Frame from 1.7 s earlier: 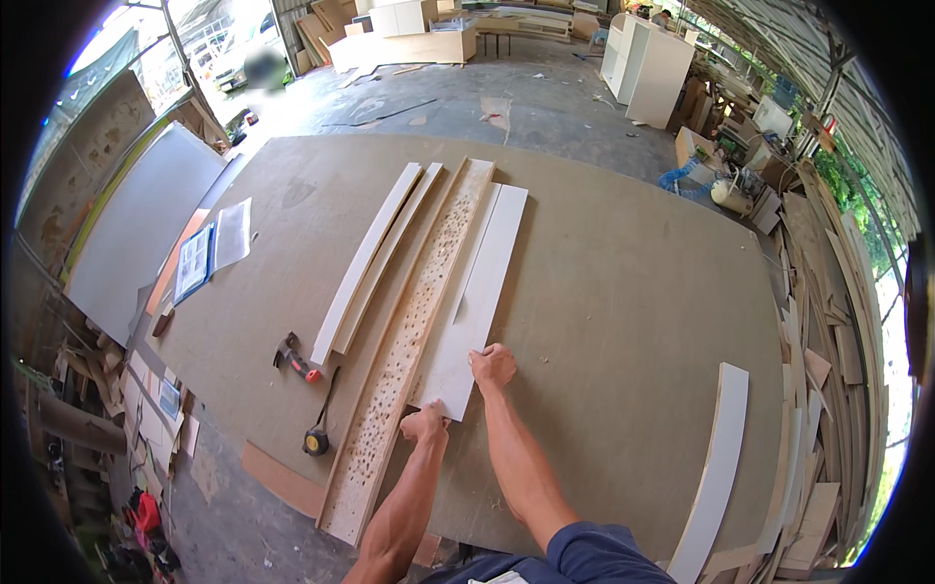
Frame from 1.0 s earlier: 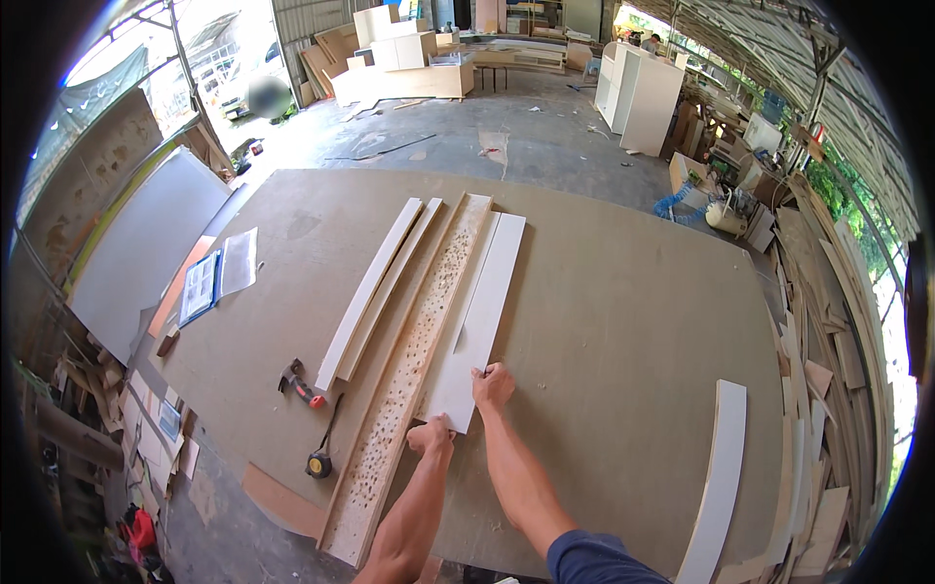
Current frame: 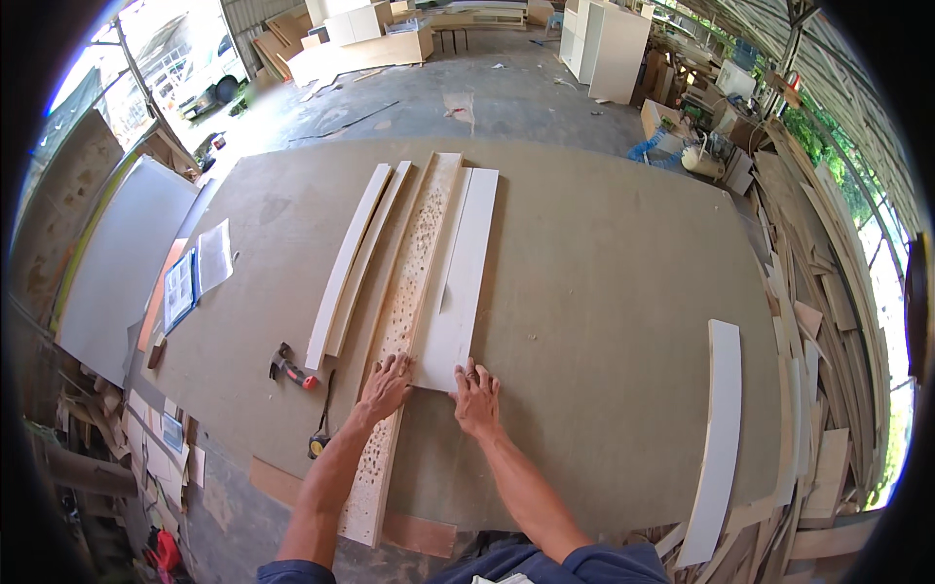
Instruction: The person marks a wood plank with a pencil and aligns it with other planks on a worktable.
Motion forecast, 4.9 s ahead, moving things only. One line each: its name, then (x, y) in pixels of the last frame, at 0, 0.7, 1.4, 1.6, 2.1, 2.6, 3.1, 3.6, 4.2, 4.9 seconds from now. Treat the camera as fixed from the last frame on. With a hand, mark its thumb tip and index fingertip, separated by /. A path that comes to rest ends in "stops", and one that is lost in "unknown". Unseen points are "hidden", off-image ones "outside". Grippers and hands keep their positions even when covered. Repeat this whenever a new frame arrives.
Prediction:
white laminated board: (465, 274) (465, 270) (467, 252) (469, 248) (471, 239) (473, 232) (476, 224) (499, 206) stops
narrow white wood strip: hidden hidden hidden hidden hidden hidden (453, 224) (456, 204) (459, 188) (448, 169)
left hand: (409, 391)/(412, 365) (410, 383)/(414, 356) (414, 359)/(417, 334) (416, 354)/(419, 327) (417, 343)/(420, 317) (419, 332)/(424, 306) (420, 319)/(425, 296) (424, 289)/(429, 272) (451, 258)/(436, 246) (414, 214)/(403, 205)
right hand: (456, 393)/(461, 369) (463, 385)/(461, 361) (462, 360)/(465, 338) (464, 355)/(466, 332) (463, 344)/(467, 323) (466, 334)/(469, 312) (468, 325)/(472, 303) (511, 296)/(517, 275) (495, 294)/(523, 271) (491, 293)/(518, 270)

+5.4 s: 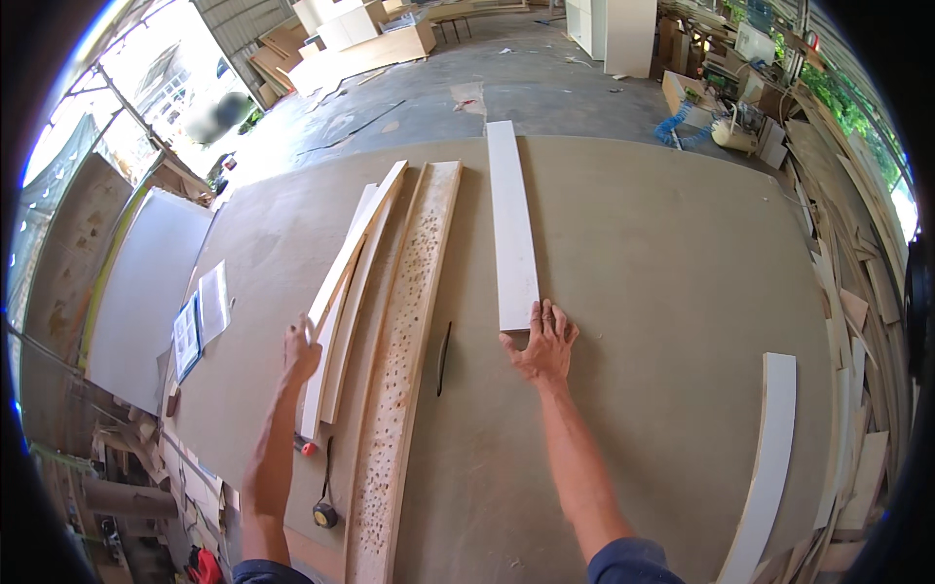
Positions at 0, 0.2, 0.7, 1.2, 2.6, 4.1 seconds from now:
white laminated board: (513, 220) (511, 221) (514, 224) (505, 403) (420, 563) (428, 508)
narrow white wood strip: (355, 241) (348, 275) stops
left hand: (317, 347)/(302, 315) (323, 399)/(289, 375) outside outside/(454, 561) outside outside
right hand: (507, 337)/(541, 303) (503, 336)/(540, 300) (504, 336)/(536, 318) (473, 558)/(491, 542) (441, 530)/(452, 524) (446, 456)/(453, 458)

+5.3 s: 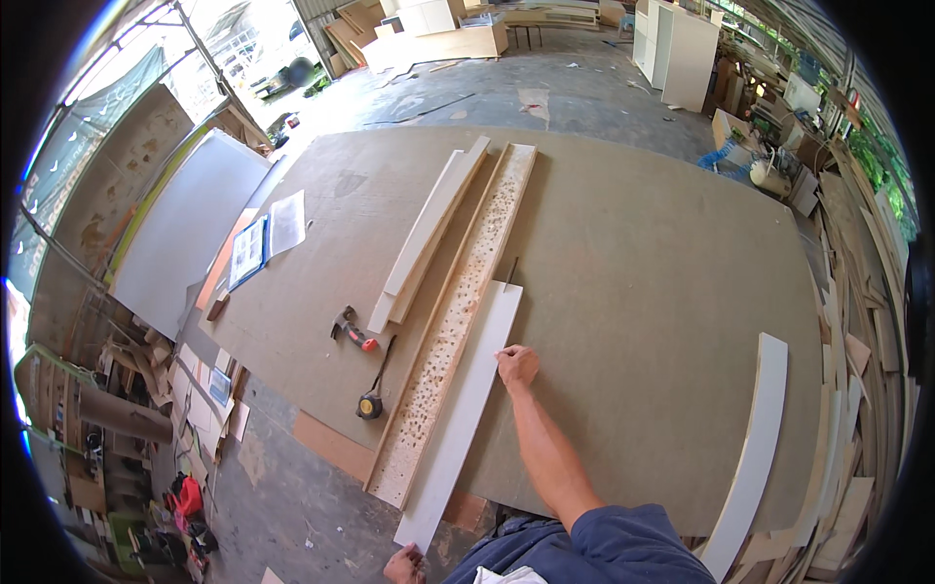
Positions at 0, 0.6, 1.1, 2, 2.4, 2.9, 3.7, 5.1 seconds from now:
white laminated board: (467, 410) (472, 393) (475, 395) (485, 373) (482, 371) (489, 363) (495, 350) (499, 343)
left hand: (410, 544)/(410, 549) (419, 527)/(418, 532) (420, 529)/(417, 535) (432, 499)/(431, 504) (430, 499)/(430, 505) (434, 493)/(433, 499) (443, 472)/(442, 475) (445, 467)/(443, 471)
right hand: (497, 352)/(503, 355) (504, 332)/(510, 336) (497, 357)/(503, 363) (506, 331)/(513, 334) (497, 365)/(502, 369) (502, 355)/(505, 360) (510, 335)/(515, 340) (507, 345)/(511, 353)

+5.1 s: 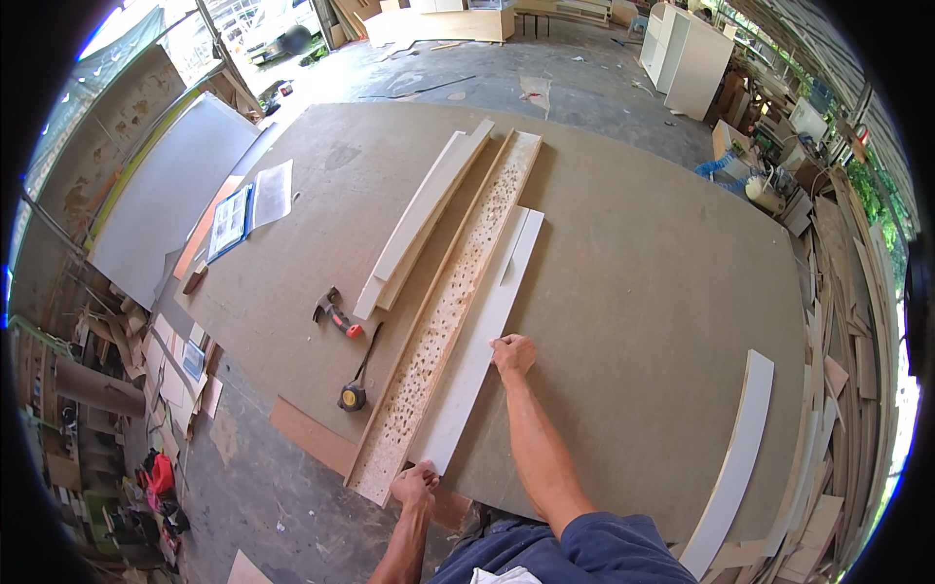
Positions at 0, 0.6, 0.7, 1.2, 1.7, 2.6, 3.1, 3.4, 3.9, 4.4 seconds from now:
white laminated board: (488, 337) (491, 328) (492, 327) (491, 324) (488, 322) (497, 308) (500, 304) (497, 306) (504, 301) (508, 293)
left hand: (427, 462)/(424, 467) (430, 452)/(428, 457) (431, 450)/(429, 454) (432, 443)/(431, 447) (433, 439)/(431, 442) (443, 425)/(442, 427) (449, 413)/(445, 420) (444, 416)/(442, 423) (447, 412)/(445, 418) (452, 403)/(451, 406)
right hand: (495, 339)/(499, 347) (498, 331)/(502, 339) (499, 329)/(502, 337) (498, 323)/(501, 329) (491, 340)/(497, 345) (502, 326)/(505, 332) (505, 322)/(510, 326) (494, 337)/(499, 342) (498, 333)/(502, 337) (502, 323)/(505, 328)

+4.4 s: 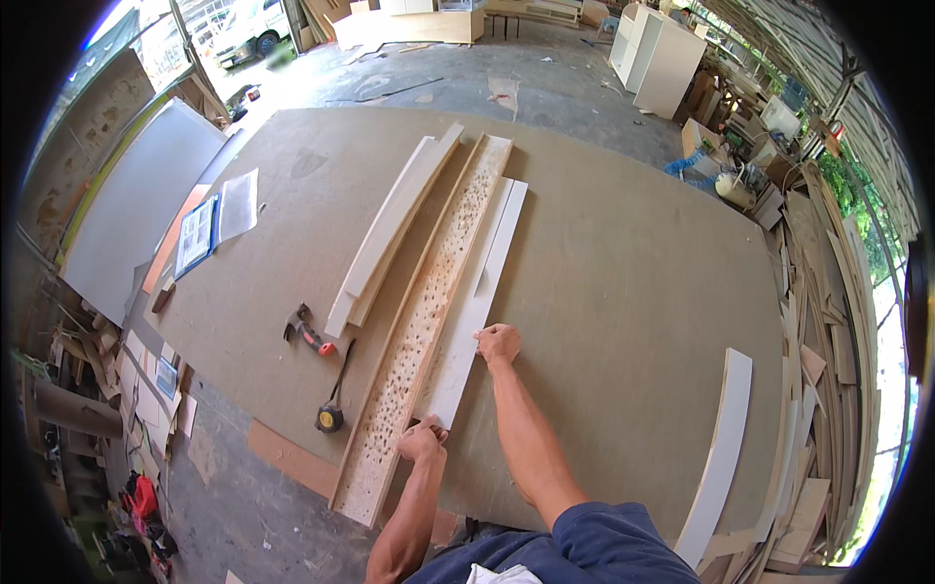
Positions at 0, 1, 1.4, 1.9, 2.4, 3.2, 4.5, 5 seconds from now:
white laminated board: (484, 302) (486, 290) (491, 283) (492, 275) (493, 269) (497, 258) (497, 252) (499, 247)
left hand: (432, 416)/(431, 421) (436, 399)/(435, 405) (441, 391)/(439, 397) (445, 377)/(442, 382) (448, 372)/(446, 373) (453, 358)/(452, 360) (432, 358)/(435, 351) (436, 351)/(442, 332)
right hand: (479, 333)/(481, 338) (473, 349)/(476, 354) (477, 342)/(480, 346) (481, 328)/(483, 333) (483, 322)/(484, 327) (488, 309)/(491, 313) (469, 370)/(471, 350) (473, 361)/(476, 338)

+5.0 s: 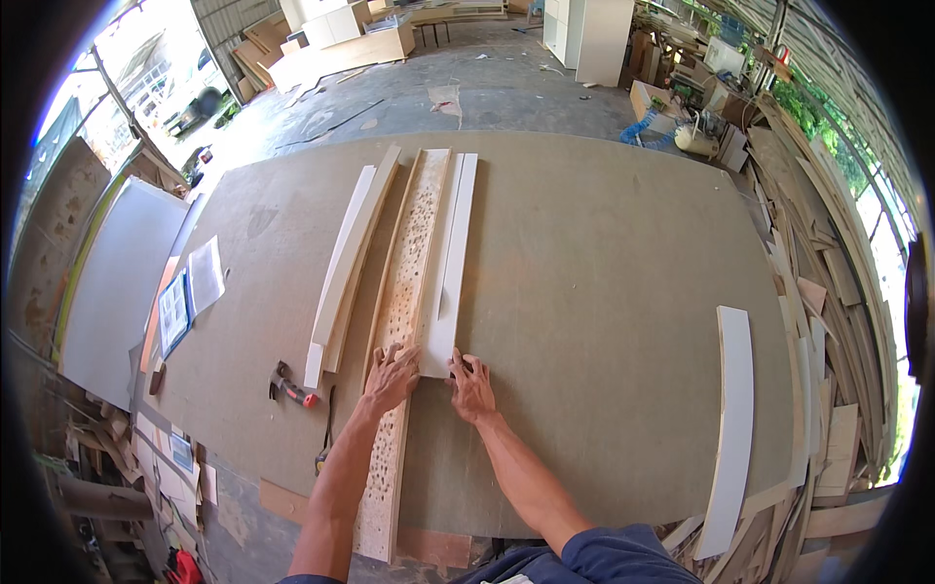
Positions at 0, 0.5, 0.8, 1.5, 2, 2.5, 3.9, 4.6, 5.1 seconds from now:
white laminated board: (454, 261) (456, 254) (457, 248) (458, 236) (458, 231) (458, 229) (463, 215) (474, 199) (480, 198)
narrow white wood strip: hidden hidden hidden hidden (443, 231) (443, 228) (444, 219) (453, 185) (454, 174)
left hand: (416, 379)/(417, 359) (416, 370)/(418, 347) (417, 361)/(418, 341) (418, 349)/(417, 331) (419, 340)/(418, 320) (418, 338)/(412, 330) (418, 324)/(422, 305) (428, 271)/(428, 253) (445, 253)/(435, 226)
right hand: (454, 381)/(451, 357) (455, 371)/(453, 345) (455, 365)/(454, 340) (457, 350)/(456, 321) (458, 342)/(456, 317) (458, 340)/(454, 320) (461, 318)/(462, 299) (467, 299)/(473, 278) (468, 288)/(481, 272)

